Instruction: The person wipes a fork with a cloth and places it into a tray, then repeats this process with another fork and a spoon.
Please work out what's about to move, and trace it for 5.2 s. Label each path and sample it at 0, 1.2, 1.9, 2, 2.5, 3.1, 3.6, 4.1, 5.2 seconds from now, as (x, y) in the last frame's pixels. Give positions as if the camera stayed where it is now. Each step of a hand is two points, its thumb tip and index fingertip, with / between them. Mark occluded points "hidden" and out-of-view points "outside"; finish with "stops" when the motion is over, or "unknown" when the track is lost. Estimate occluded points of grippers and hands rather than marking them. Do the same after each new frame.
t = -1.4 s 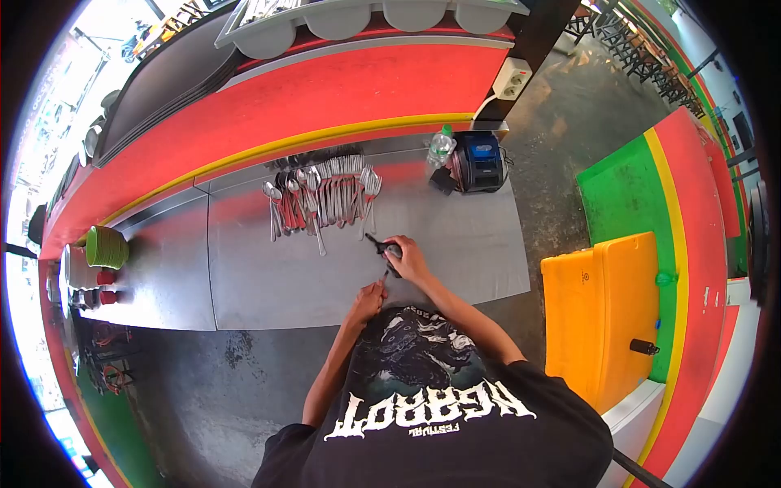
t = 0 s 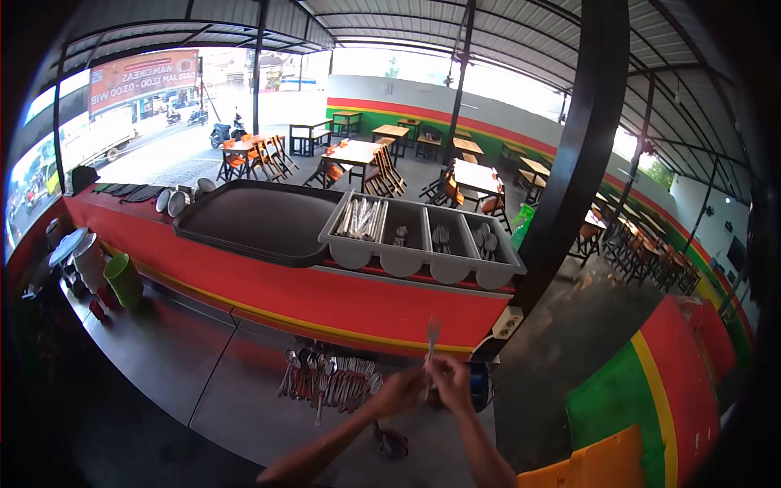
metal fork: (431, 348) (451, 230) hidden hidden hidden hidden hidden hidden hidden
left hand: (426, 381)/(430, 379) (451, 248)/(448, 243) (449, 249)/(447, 245) (450, 249)/(447, 245) (459, 247)/(447, 251) (459, 248)/(448, 252) (456, 250)/(445, 254) (458, 251)/(443, 257) (368, 426)/(363, 418)
right hand: (430, 362)/(428, 360) (454, 235)/(456, 236) (454, 238)/(456, 232) (452, 240)/(456, 233) (452, 229)/(454, 233) (466, 224)/(464, 231) (459, 237)/(462, 242) (460, 247)/(464, 259) (381, 463)/(383, 448)

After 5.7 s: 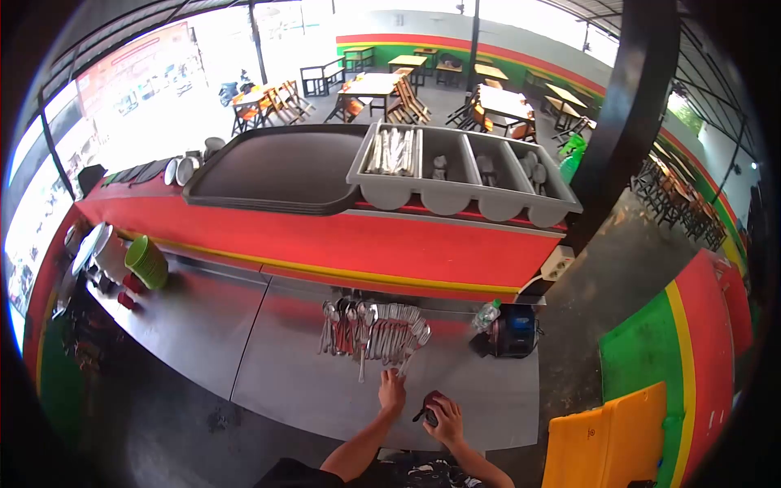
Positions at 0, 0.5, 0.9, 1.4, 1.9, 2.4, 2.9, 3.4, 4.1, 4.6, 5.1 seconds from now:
black and red cloth: (432, 406) (433, 408) (454, 415) (456, 418) (465, 400) (446, 435) (464, 405) (495, 383) (452, 435) (467, 418) (475, 404)
metal fork: (404, 364) (407, 376) (435, 415) (441, 424) (451, 427) (453, 427) (456, 428) (463, 420) (456, 422) (459, 432) (466, 423)
left hand: (404, 379)/(396, 372) (410, 395)/(404, 399) (437, 422)/(433, 419) (445, 438)/(445, 428) (448, 440)/(446, 434) (451, 440)/(448, 432) (450, 443)/(448, 438) (450, 439)/(448, 441) (447, 440)/(443, 436) (456, 439)/(451, 437) (463, 432)/(459, 428)
right hand: (426, 424)/(429, 409) (430, 419)/(434, 408) (459, 419)/(462, 404) (457, 426)/(456, 419) (472, 396)/(475, 393) (454, 438)/(453, 433) (465, 415)/(469, 406) (496, 389)/(501, 384) (456, 441)/(455, 434) (470, 426)/(472, 418) (478, 412)/(481, 403)

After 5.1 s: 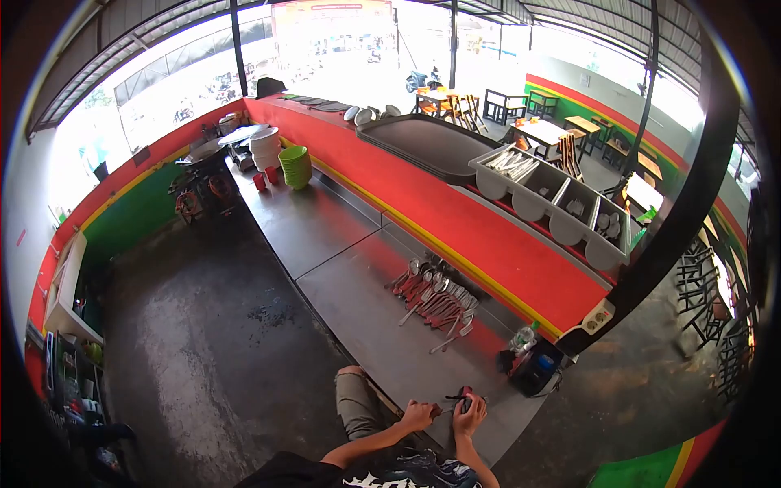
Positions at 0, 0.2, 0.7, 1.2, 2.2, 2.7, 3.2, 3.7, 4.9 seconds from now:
black and red cloth: (465, 399) (465, 397) (463, 397) (463, 392) (466, 387) (468, 386) (473, 387) (468, 415) (467, 412)
metal fork: (447, 409) (445, 409) (445, 408) (445, 404) (448, 404) (448, 403) (450, 403) (459, 407) (461, 401)
right hand: (462, 402)/(469, 395) (462, 401)/(470, 394) (460, 401)/(468, 394) (461, 396)/(469, 388) (463, 392)/(470, 384) (466, 390)/(474, 382) (471, 390)/(479, 383) (462, 422)/(469, 413) (461, 421)/(472, 409)

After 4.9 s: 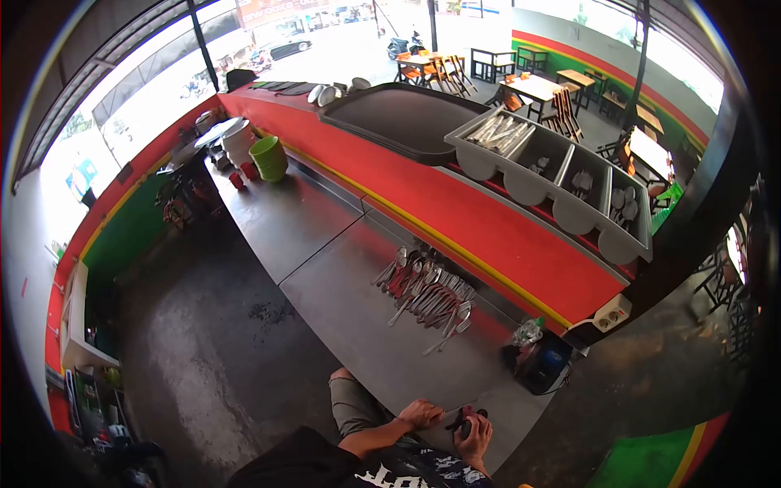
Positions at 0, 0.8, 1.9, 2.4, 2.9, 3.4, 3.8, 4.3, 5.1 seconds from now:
black and red cloth: (466, 421) (446, 415) (448, 399) (453, 396) (468, 402) (436, 407) (464, 400) (452, 409) (470, 409)
metal fork: (459, 409) (441, 405) (431, 418) (429, 416) (433, 413) (420, 419) (429, 418) (453, 386) (608, 214)
left hand: (442, 415)/(437, 414) (432, 437)/(428, 435) (422, 431)/(421, 438) (416, 424)/(413, 419) (419, 423)/(419, 428) (421, 425)/(418, 432) (411, 429)/(409, 434) (433, 410)/(438, 420) (594, 250)/(588, 259)
right hand: (460, 430)/(471, 419) (442, 422)/(445, 415) (447, 402)/(449, 397) (453, 401)/(456, 396) (469, 403)/(473, 398) (433, 412)/(434, 405) (464, 401)/(470, 394) (456, 397)/(443, 396) (599, 236)/(595, 229)

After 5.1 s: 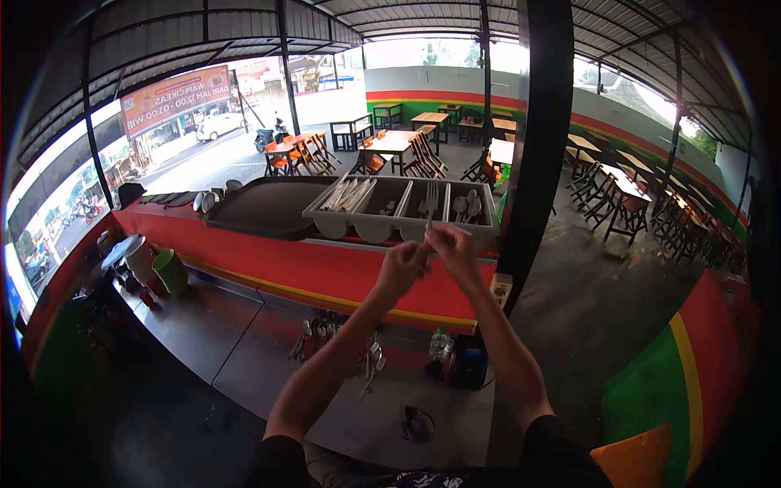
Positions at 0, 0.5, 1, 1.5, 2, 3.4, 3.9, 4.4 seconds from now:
black and red cloth: (417, 423) (417, 423) (417, 423) (416, 421) (412, 428) (401, 389) (383, 442) (388, 408)
metal fork: hidden hidden (373, 371) (372, 379) (382, 421) (388, 431) stops
left hand: (427, 245)/(430, 255) (421, 217)/(417, 212) (381, 343)/(375, 333) (363, 400)/(358, 400) (384, 443)/(380, 446) (388, 447)/(388, 454) (389, 454)/(384, 456) (390, 448)/(390, 454)
right hand: (428, 234)/(427, 232) (427, 208)/(436, 204) (402, 358)/(404, 346) (402, 435)/(403, 422) (414, 438)/(418, 423) (403, 391)/(404, 381) (390, 448)/(382, 434) (395, 413)/(391, 403)

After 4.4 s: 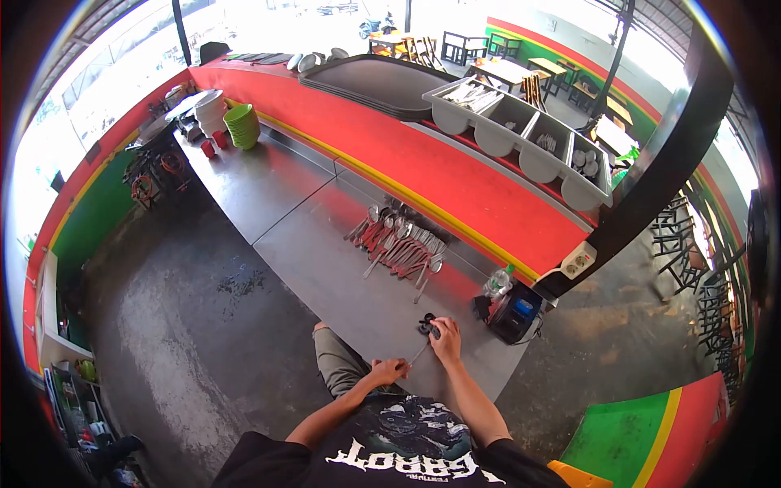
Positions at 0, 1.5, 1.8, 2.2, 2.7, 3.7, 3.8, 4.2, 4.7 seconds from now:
black and red cloth: (428, 326) (449, 325) (449, 333) (456, 348) (404, 360) (440, 329) (441, 328) (402, 359) (422, 342)
right hand: (432, 334)/(433, 322) (451, 324)/(457, 318) (451, 332)/(458, 326) (461, 344)/(466, 343) (407, 360)/(410, 349) (445, 325)/(451, 317) (444, 325)/(450, 317) (404, 366)/(402, 351) (425, 346)/(429, 333)

